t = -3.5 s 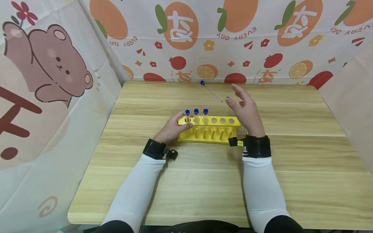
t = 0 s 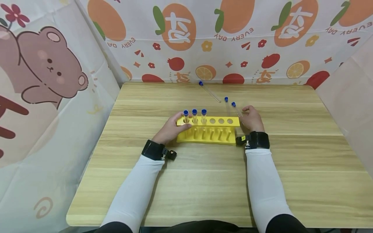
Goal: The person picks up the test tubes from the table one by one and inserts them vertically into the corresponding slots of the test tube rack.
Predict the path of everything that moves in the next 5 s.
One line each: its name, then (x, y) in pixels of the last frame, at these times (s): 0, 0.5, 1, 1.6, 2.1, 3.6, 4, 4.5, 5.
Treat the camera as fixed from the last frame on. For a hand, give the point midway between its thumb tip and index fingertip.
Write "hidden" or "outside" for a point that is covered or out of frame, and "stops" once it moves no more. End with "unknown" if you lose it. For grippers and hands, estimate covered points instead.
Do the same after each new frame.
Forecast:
clear test tube with blue cap: (241, 116) (240, 116) (245, 112) (252, 106) (252, 106) (255, 91) (246, 94) (240, 105) (236, 109)
right hand: (232, 114) (233, 112) (236, 110) (239, 105) (239, 105) (245, 91) (238, 90) (232, 93) (228, 94)

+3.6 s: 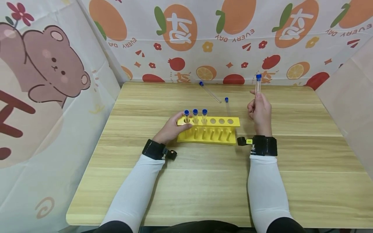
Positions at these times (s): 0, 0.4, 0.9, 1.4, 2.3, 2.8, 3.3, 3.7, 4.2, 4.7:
clear test tube with blue cap: (258, 95) (251, 96) (245, 99) (241, 100) (233, 101) (230, 103) (227, 104) (224, 104) (221, 106) (218, 109)
right hand: (245, 92) (239, 91) (233, 94) (229, 95) (222, 96) (219, 98) (216, 99) (213, 100) (210, 102) (207, 104)

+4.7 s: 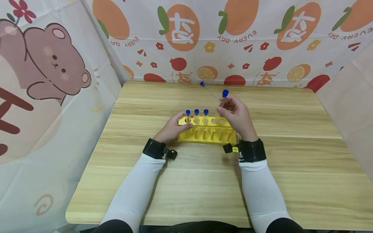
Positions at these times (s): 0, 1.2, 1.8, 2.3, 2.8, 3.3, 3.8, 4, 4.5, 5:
clear test tube with blue cap: (220, 109) (216, 116) (216, 119) (214, 122) stops
right hand: (209, 104) (207, 109) (206, 112) (204, 115) stops

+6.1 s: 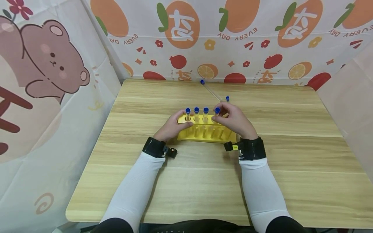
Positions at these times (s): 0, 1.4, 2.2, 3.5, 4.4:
right hand: (204, 115) (214, 103) (231, 98) (225, 107) (221, 112)

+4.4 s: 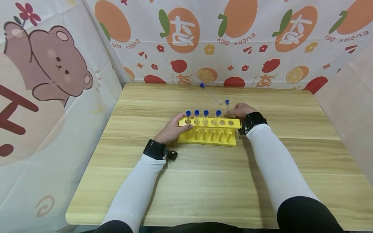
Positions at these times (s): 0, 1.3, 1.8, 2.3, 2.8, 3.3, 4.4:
clear test tube with blue cap: (228, 112) (231, 111) (234, 107) (239, 103) (245, 101) (249, 98) (252, 97)
right hand: (221, 115) (224, 116) (227, 114) (229, 111) (232, 108) (235, 103) (240, 95)

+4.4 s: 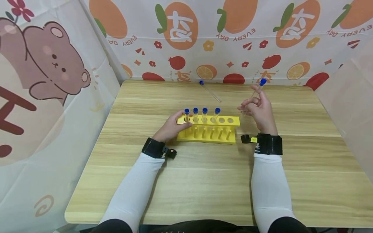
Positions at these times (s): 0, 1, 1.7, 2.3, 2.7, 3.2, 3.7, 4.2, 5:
clear test tube with blue cap: (252, 98) (254, 97) (250, 95) (247, 96) (245, 97) (241, 98) (238, 100) (235, 101) (232, 103)
right hand: (239, 93) (243, 89) (240, 88) (237, 92) (235, 94) (231, 96) (227, 97) (224, 98) (221, 100)

